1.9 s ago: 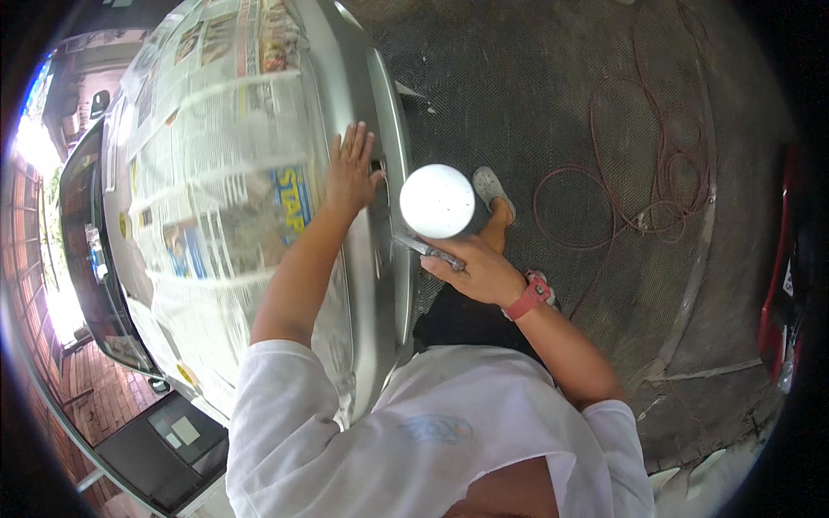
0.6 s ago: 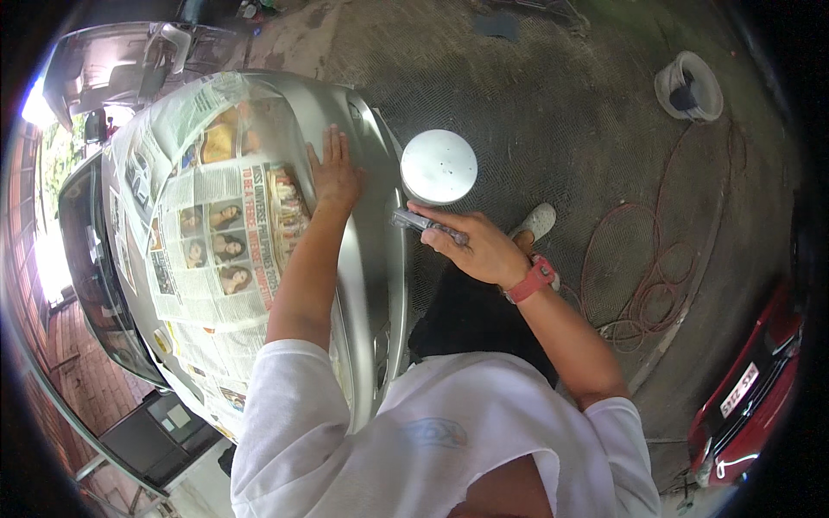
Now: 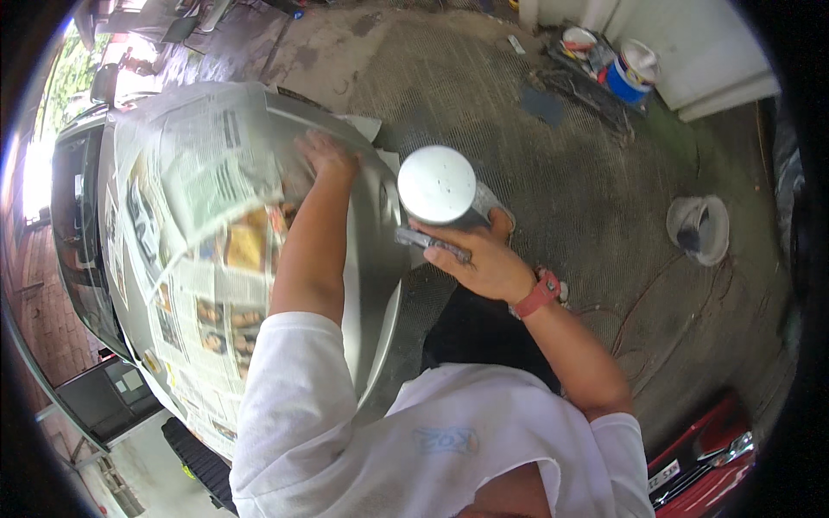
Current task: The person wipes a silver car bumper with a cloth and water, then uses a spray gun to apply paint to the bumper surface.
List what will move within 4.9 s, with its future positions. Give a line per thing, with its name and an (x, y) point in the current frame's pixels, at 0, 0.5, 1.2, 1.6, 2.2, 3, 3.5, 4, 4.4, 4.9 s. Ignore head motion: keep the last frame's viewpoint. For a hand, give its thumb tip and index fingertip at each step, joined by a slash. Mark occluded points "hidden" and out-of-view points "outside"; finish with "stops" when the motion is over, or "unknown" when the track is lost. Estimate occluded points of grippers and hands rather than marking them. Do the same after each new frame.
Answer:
silver spray gun with paint cup: (435, 220) (419, 104) (446, 110) (439, 131) (445, 141) (443, 172) (449, 173) (447, 174) (448, 169) (447, 166)
left hand: (353, 162)/(328, 138) (312, 128)/(296, 114) (352, 180)/(359, 181) (379, 213)/(361, 190) (379, 174)/(359, 162) (393, 272)/(382, 253) (383, 246)/(393, 269) (390, 245)/(393, 248) (395, 277)/(371, 262) (396, 241)/(375, 221)
right hand: (429, 258)/(418, 233) (417, 123)/(415, 120) (449, 121)/(435, 121) (449, 142)/(436, 145) (459, 148)/(442, 152) (454, 176)/(438, 182) (461, 170)/(445, 184) (457, 169)/(442, 180) (456, 166)/(442, 177) (455, 163)/(441, 174)

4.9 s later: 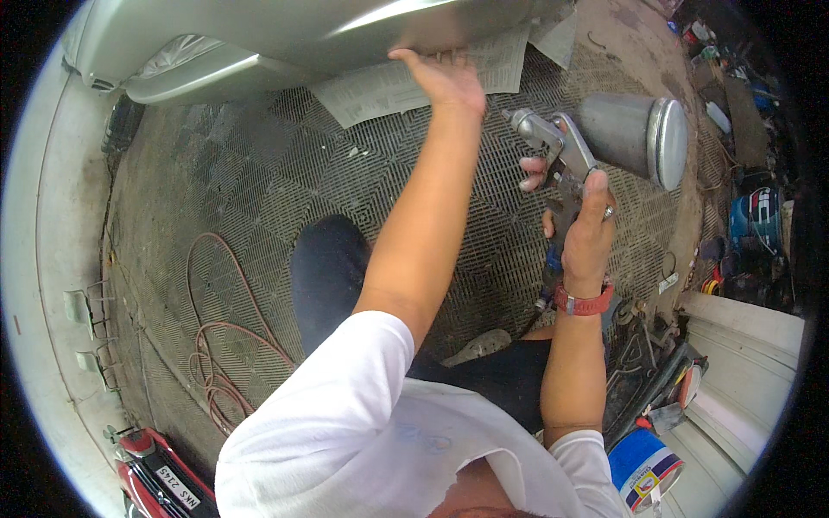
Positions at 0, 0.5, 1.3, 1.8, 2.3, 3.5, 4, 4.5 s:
silver spray gun with paint cup: (582, 146) (582, 145) (551, 143) (442, 171) (369, 156) (458, 148) (431, 124) (407, 133)
left hand: (383, 54)/(423, 35) (417, 47)/(465, 22) (316, 75)/(360, 41) (207, 94)/(225, 94) (229, 64)/(209, 57) (269, 92)/(298, 72) (319, 91)/(340, 91) (424, 228)/(437, 219)
right hand: (601, 165)/(554, 134) (601, 166)/(549, 144) (570, 162)/(521, 151) (449, 223)/(428, 155) (351, 224)/(388, 127) (464, 183)/(445, 140) (421, 156)/(410, 120) (407, 150)/(377, 158)

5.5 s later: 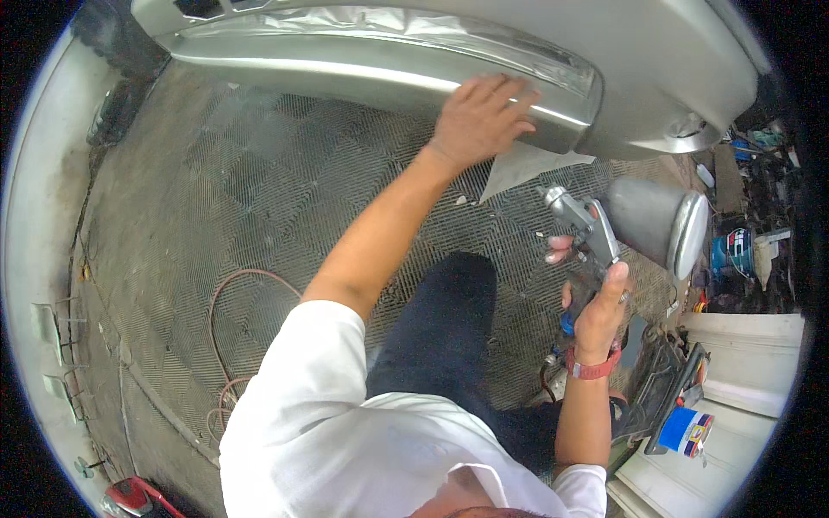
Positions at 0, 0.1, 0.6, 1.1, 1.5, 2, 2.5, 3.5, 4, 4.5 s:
silver spray gun with paint cup: (609, 228) (590, 211) (599, 196) (617, 212) (603, 207) (586, 204) (590, 231) (616, 222) (512, 222) (479, 221)
left hand: (526, 126)/(536, 91) (468, 108)/(467, 69) (363, 64)/(310, 59) (427, 88)/(370, 84) (400, 102)/(385, 110) (310, 95)/(334, 82) (226, 57)/(233, 53) (483, 130)/(490, 133) (377, 77)/(321, 98) (258, 63)/(246, 48)
right hand: (629, 252)/(586, 210) (608, 238)/(564, 197) (619, 223)/(574, 180) (636, 245)/(599, 190) (621, 236)/(588, 186) (605, 237)/(571, 191) (598, 270)/(579, 219) (617, 241)/(593, 199) (519, 261)/(497, 205) (472, 264)/(463, 207)

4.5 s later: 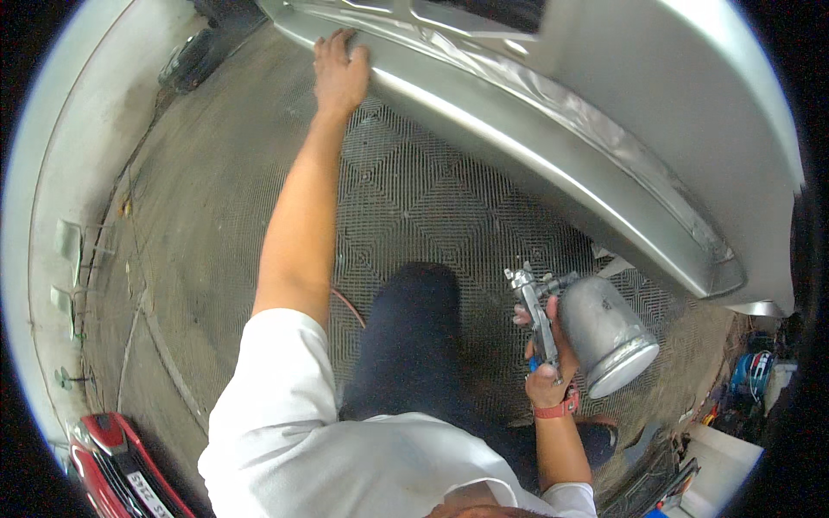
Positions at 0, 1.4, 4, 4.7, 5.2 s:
silver spray gun with paint cup: (565, 324) (580, 328) outside (120, 8) outside
red air hose: (348, 304) (348, 304) (112, 241) (78, 148) (84, 109)
left hand: (362, 53)/(351, 32) (375, 83)/(412, 73) unknown
right hand: (549, 375)/(548, 295) (549, 382)/(577, 303) outside/(257, 452) (104, 20)/(142, 33) outside

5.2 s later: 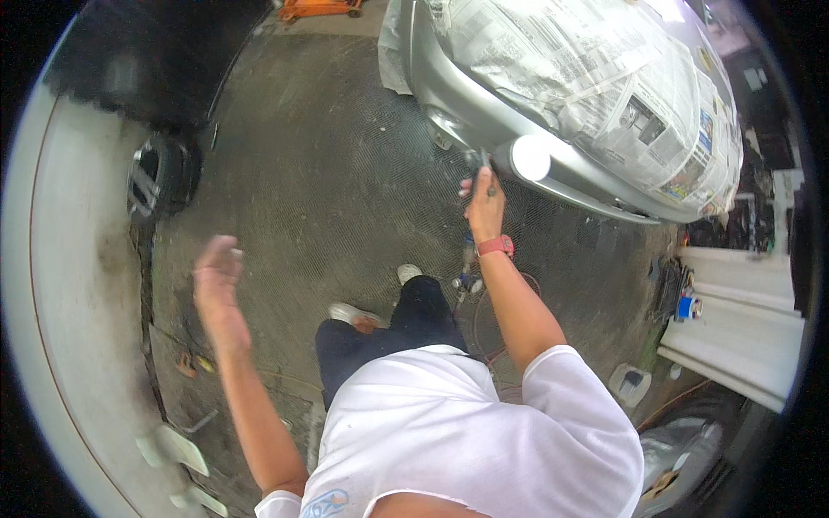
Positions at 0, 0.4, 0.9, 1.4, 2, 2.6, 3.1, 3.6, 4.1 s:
silver spray gun with paint cup: (501, 162) (492, 199) (379, 112) (390, 84) (352, 5) (330, 75) (354, 3) (353, 75) (363, 15)
red air hose: (479, 317) (488, 360) (463, 327) (452, 273) (415, 187) (428, 193) (418, 175) (426, 163) (422, 179)
left hand: (203, 277)/(217, 244) (309, 233)/(320, 222) (331, 175)/(341, 188) (332, 126)/(337, 146) (304, 33)/(309, 45) (299, 96)/(299, 113) (306, 38)/(309, 49) (314, 96)/(311, 111) (315, 49)/(323, 64)
right hand: (488, 169)/(476, 167) (472, 194)/(470, 189) (357, 118)/(376, 110) (374, 75)/(382, 83) (342, 1)/(337, 8) (329, 62)/(345, 76) outside/(344, 10) (347, 63)/(366, 79) (348, 7)/(354, 19)

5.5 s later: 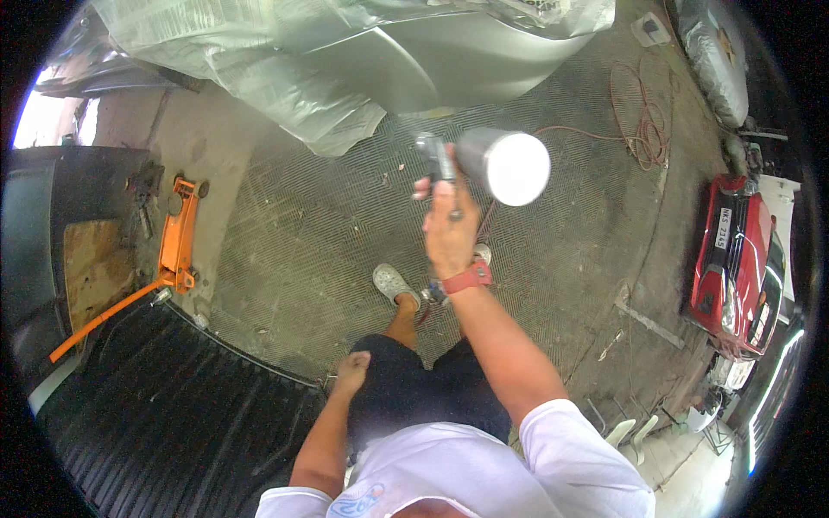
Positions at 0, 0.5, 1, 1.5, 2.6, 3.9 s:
silver spray gun with paint cup: (462, 158) (514, 165) (587, 204) (643, 248) (453, 191) (483, 173)
red air hose: (583, 132) (563, 130) (553, 134) (544, 138) (532, 187) (500, 219)
left hand: (367, 356)/(366, 357) (384, 346)/(381, 345) (375, 328)/(364, 321) (396, 138)/(327, 128) (416, 68)/(332, 76) (373, 215)/(370, 200)
right hand: (438, 182)/(449, 149) (503, 182)/(484, 175) (582, 205)/(568, 185) (641, 267)/(632, 241) (445, 212)/(445, 180) (478, 187)/(461, 170)

